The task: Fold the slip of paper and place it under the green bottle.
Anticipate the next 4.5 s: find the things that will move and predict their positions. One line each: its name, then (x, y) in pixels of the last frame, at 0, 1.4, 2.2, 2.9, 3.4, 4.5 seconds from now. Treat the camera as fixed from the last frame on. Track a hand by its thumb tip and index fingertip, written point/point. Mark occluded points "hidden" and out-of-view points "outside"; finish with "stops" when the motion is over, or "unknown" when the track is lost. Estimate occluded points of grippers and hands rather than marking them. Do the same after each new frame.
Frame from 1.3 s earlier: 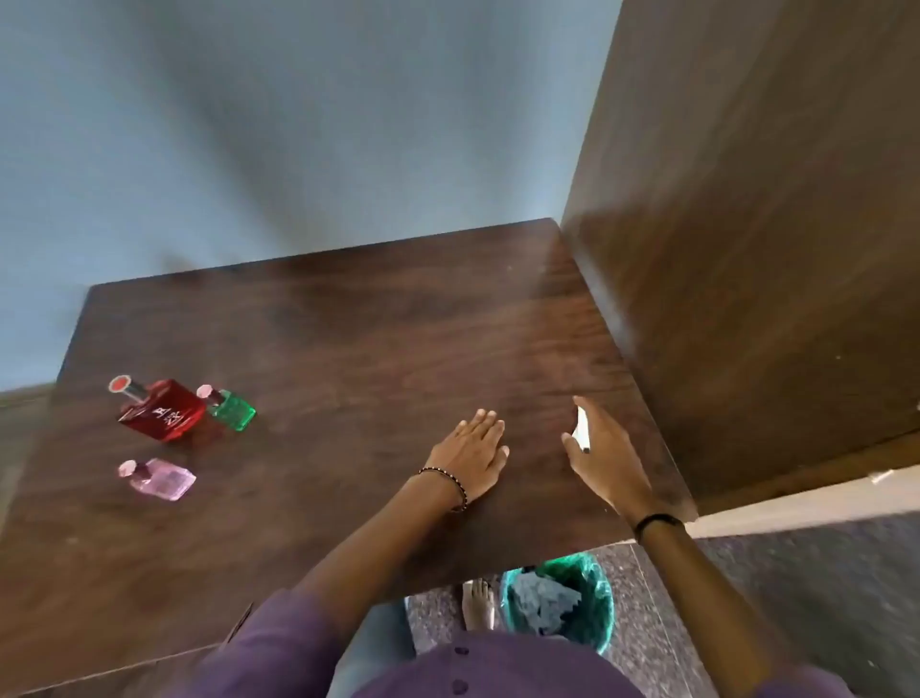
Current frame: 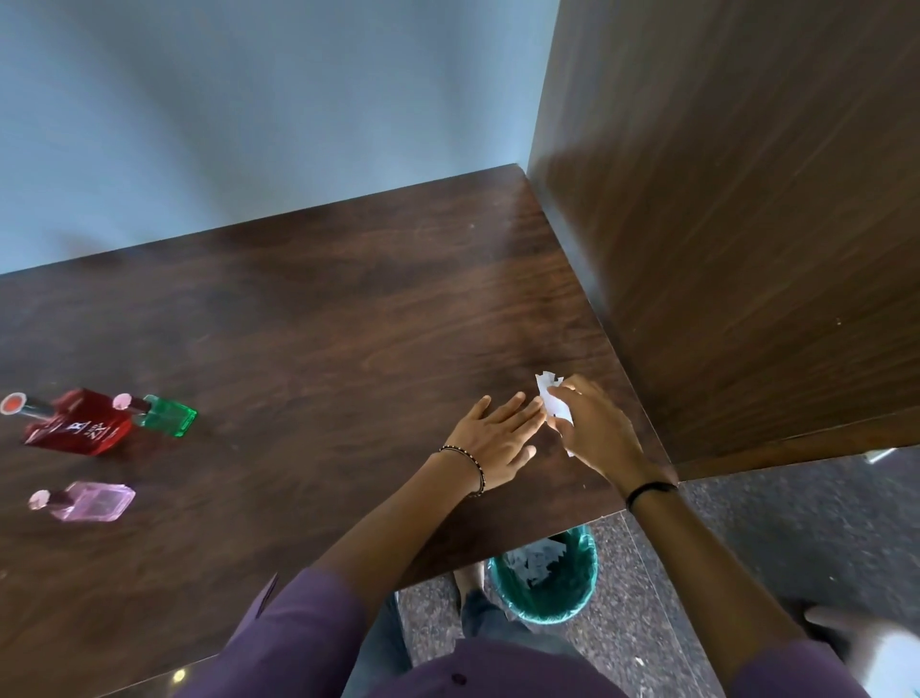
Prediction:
green perfume bottle: (164, 416) (164, 416) (164, 416) (164, 416) (164, 416) (320, 416)
short white paper slip: (551, 389) (551, 389) (556, 387) (361, 409) (258, 439) (274, 414)
left hand: (530, 442)/(541, 404) (531, 436)/(542, 409) (525, 436)/(542, 411) (359, 405)/(368, 407) (254, 435)/(261, 439) (267, 413)/(283, 401)
right hand: (557, 419)/(550, 388) (574, 386)/(580, 392) (570, 376)/(570, 383) (391, 418)/(384, 413) (226, 409)/(228, 397) (293, 415)/(291, 415)

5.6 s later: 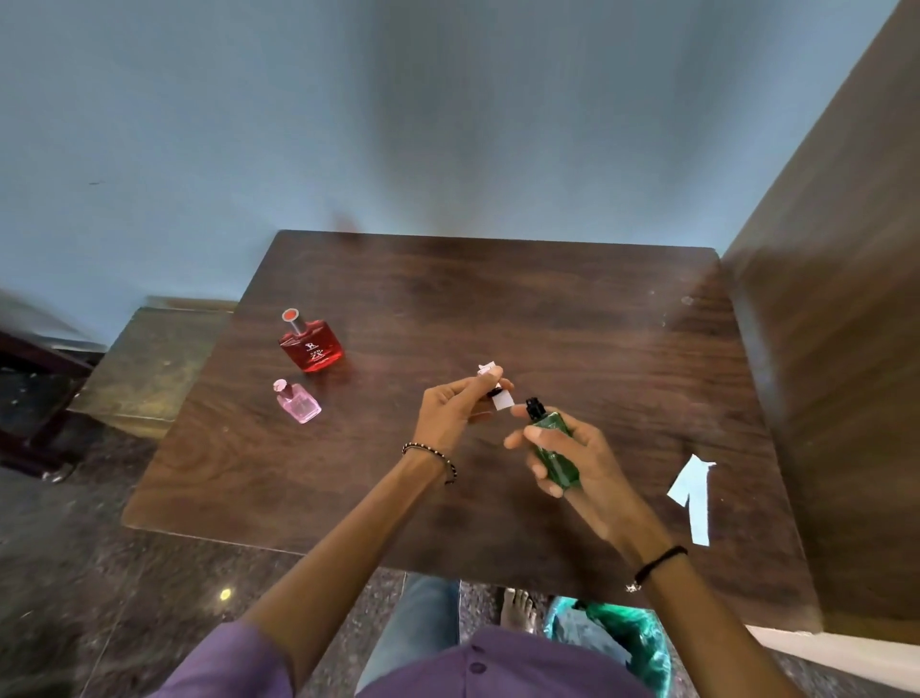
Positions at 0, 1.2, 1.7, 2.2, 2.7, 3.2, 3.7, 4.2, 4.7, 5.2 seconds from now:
green perfume bottle: (553, 448) (543, 421) (551, 422) (543, 424) (554, 423) (573, 421) (562, 424) (573, 427) (602, 434) (583, 436)
short white paper slip: (502, 399) (519, 409) (524, 406) (521, 404) (531, 404) (542, 405) (545, 403) (550, 404) (563, 403) (564, 410)
left hand: (497, 371)/(510, 390) (508, 376)/(517, 381) (511, 372)/(519, 380) (516, 372)/(526, 384) (521, 372)/(530, 384) (526, 374)/(535, 385) (543, 372)/(550, 384) (545, 371)/(554, 385) (546, 369)/(555, 385) (559, 374)/(567, 387)
right hand: (524, 432)/(512, 416) (522, 416)/(523, 395) (528, 418)/(534, 392) (524, 422)/(523, 396) (532, 418)/(535, 394) (549, 418)/(559, 387) (547, 422)/(547, 385) (554, 418)/(553, 395) (610, 379)/(583, 386) (575, 389)/(563, 439)

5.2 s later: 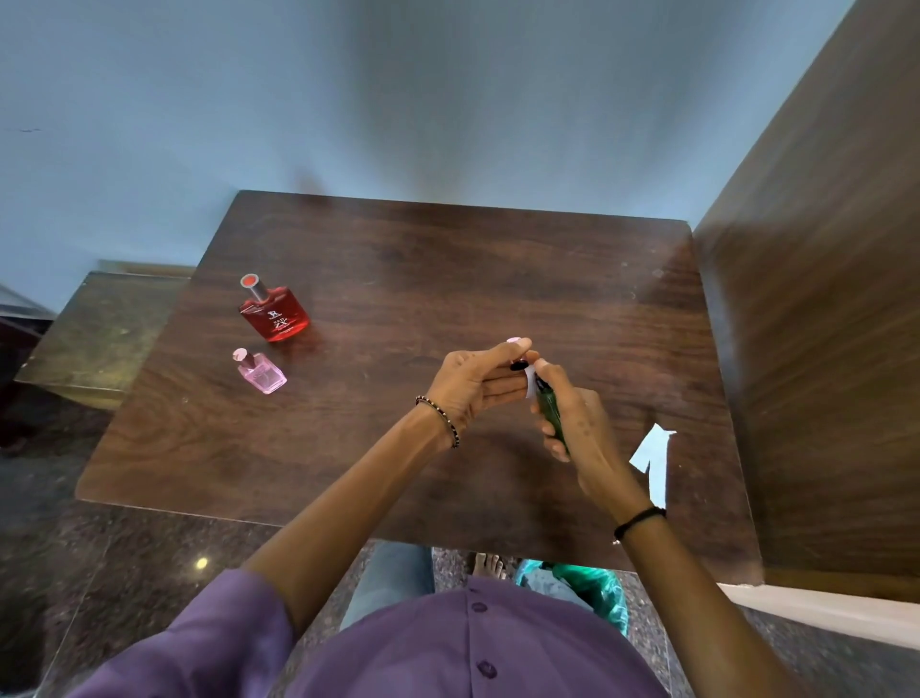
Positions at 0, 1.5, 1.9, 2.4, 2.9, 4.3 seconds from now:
green perfume bottle: (549, 406) (543, 391) (539, 385) (528, 377) (496, 324) (440, 252)
short white paper slip: (530, 380) hidden hidden hidden (473, 324) (444, 283)
left hand: (526, 345)/(535, 358) (515, 330)/(531, 347) (523, 334)/(537, 352) (525, 330)/(531, 351) (469, 315)/(476, 314) (439, 277)/(422, 270)
right hand: (542, 359)/(529, 409) (534, 371)/(523, 378) (545, 375)/(530, 376) (533, 353)/(530, 363) (492, 316)/(491, 319) (446, 265)/(442, 246)

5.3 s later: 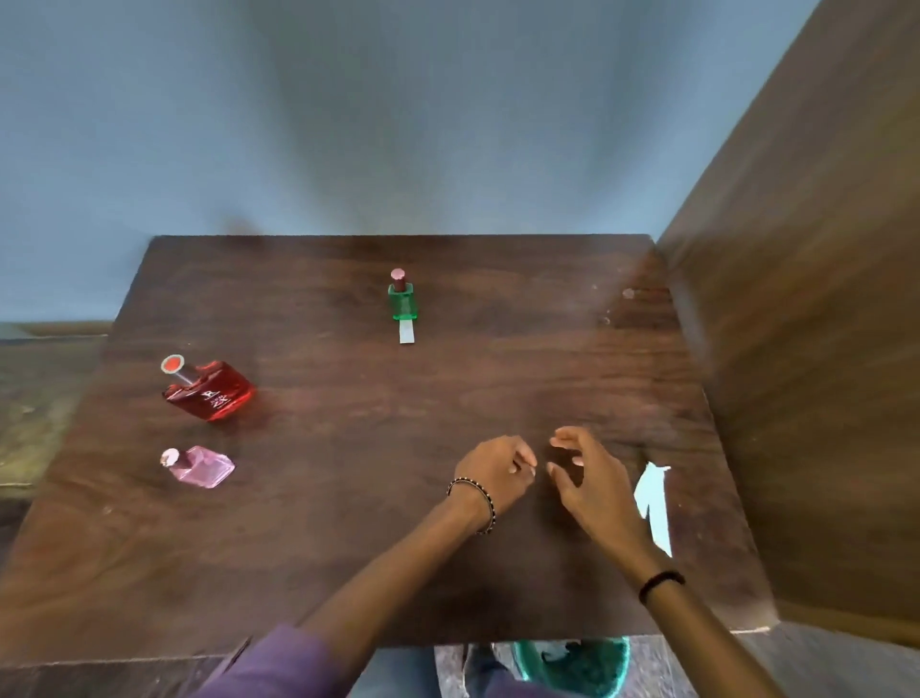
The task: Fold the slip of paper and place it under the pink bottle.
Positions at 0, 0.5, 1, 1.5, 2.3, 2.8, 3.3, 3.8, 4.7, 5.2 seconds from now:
pink perfume bottle: (201, 466) (201, 466) (201, 466) (201, 466) (201, 466) (201, 466) (201, 466) (259, 449) (472, 484) (503, 497)
short white paper slip: (643, 492) (643, 492) (643, 492) (633, 481) (597, 487) (447, 481) (318, 500) (331, 502) (392, 482) (433, 468)
left hand: (528, 469)/(535, 468) (612, 540)/(630, 497) (612, 524)/(631, 494) (601, 491)/(616, 475) (596, 507)/(589, 487) (448, 473)/(446, 480) (310, 478)/(300, 460) (330, 495)/(335, 490) (464, 441)/(468, 455) (447, 428)/(457, 440)
right hand: (551, 468)/(555, 436) (631, 552)/(650, 489) (634, 536)/(651, 489) (632, 535)/(651, 488) (594, 495)/(602, 484) (448, 463)/(455, 464) (229, 485)/(231, 447) (239, 460)/(254, 453) (438, 483)/(445, 490) (472, 483)/(463, 489)

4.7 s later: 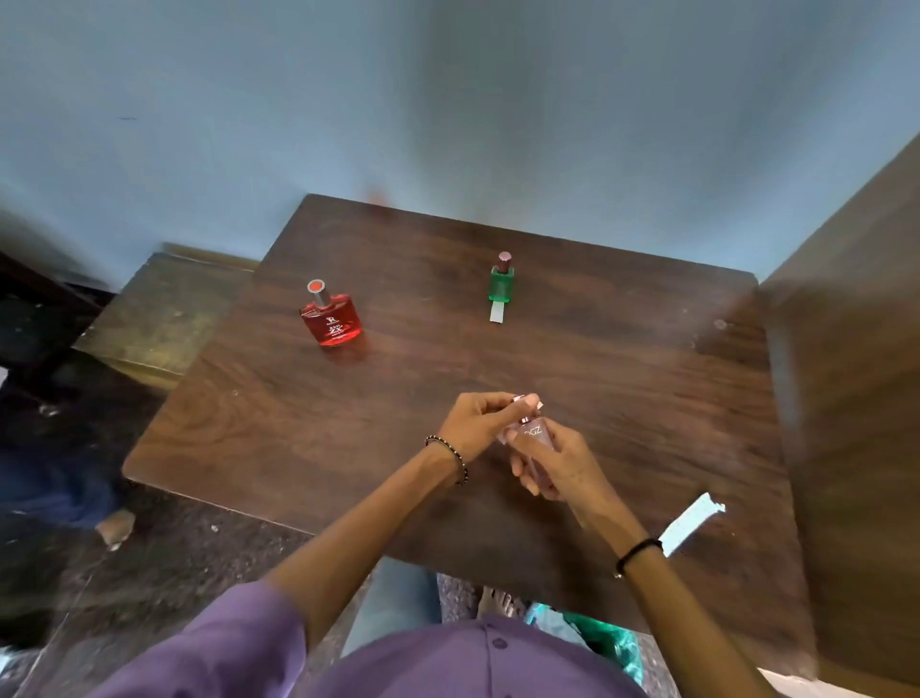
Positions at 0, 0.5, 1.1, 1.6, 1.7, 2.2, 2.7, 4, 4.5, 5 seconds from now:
pink perfume bottle: (535, 443) (561, 460) (565, 430) (557, 429) (558, 430) (559, 431) (582, 425) (563, 383) (560, 297) (558, 280)
short white paper slip: (465, 425) (505, 417) (528, 421) (539, 423) (541, 421) (546, 416) (542, 410) (537, 383) (549, 335) (553, 314)
left hand: (538, 400)/(537, 417) (526, 386)/(529, 403) (531, 386)/(537, 397) (538, 383)/(543, 393) (537, 380)/(543, 391) (542, 383)/(547, 393) (537, 378)/(542, 389) (530, 378)/(535, 363) (543, 336)/(541, 329) (545, 312)/(544, 306)
right hand: (508, 430)/(509, 442) (538, 435)/(526, 444) (532, 427)/(546, 409) (544, 429)/(540, 402) (543, 429)/(541, 402) (545, 425)/(548, 406) (561, 420)/(580, 417) (560, 371)/(567, 363) (558, 301)/(568, 288) (557, 284)/(566, 272)

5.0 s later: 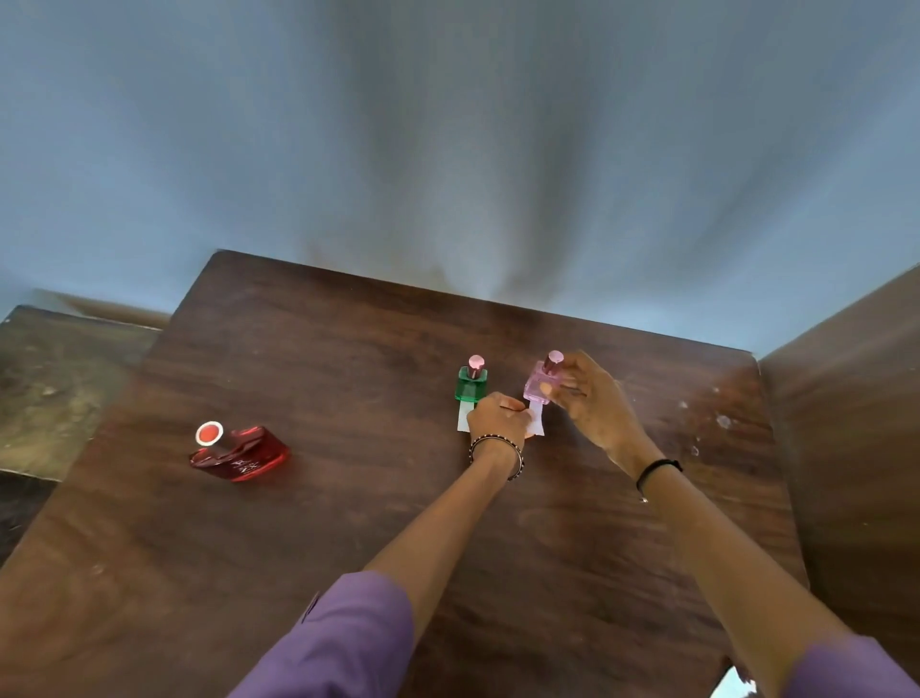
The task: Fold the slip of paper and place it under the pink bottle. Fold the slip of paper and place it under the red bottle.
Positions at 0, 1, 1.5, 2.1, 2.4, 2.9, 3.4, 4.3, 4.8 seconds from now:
red perfume bottle: (241, 453) (241, 453) (241, 453) (241, 453) (241, 453) (241, 453) (241, 453) (241, 453) (267, 457)
long white paper slip: (733, 685) (733, 685) (733, 685) (733, 685) outside outside (590, 642) (297, 538) (290, 547)
left hand: (526, 416)/(525, 411) (523, 460)/(526, 462) (618, 624)/(625, 619) (652, 691)/(669, 677) outside outside/(654, 686) (596, 661)/(592, 637) (317, 537)/(279, 531) (303, 541)/(307, 532)
right hand: (542, 389)/(552, 371) (581, 472)/(584, 440) (665, 686)/(689, 625) outside/(699, 674) outside/(681, 672) outside/(671, 673) (611, 639)/(605, 631) (288, 493)/(311, 465) (237, 486)/(256, 448)

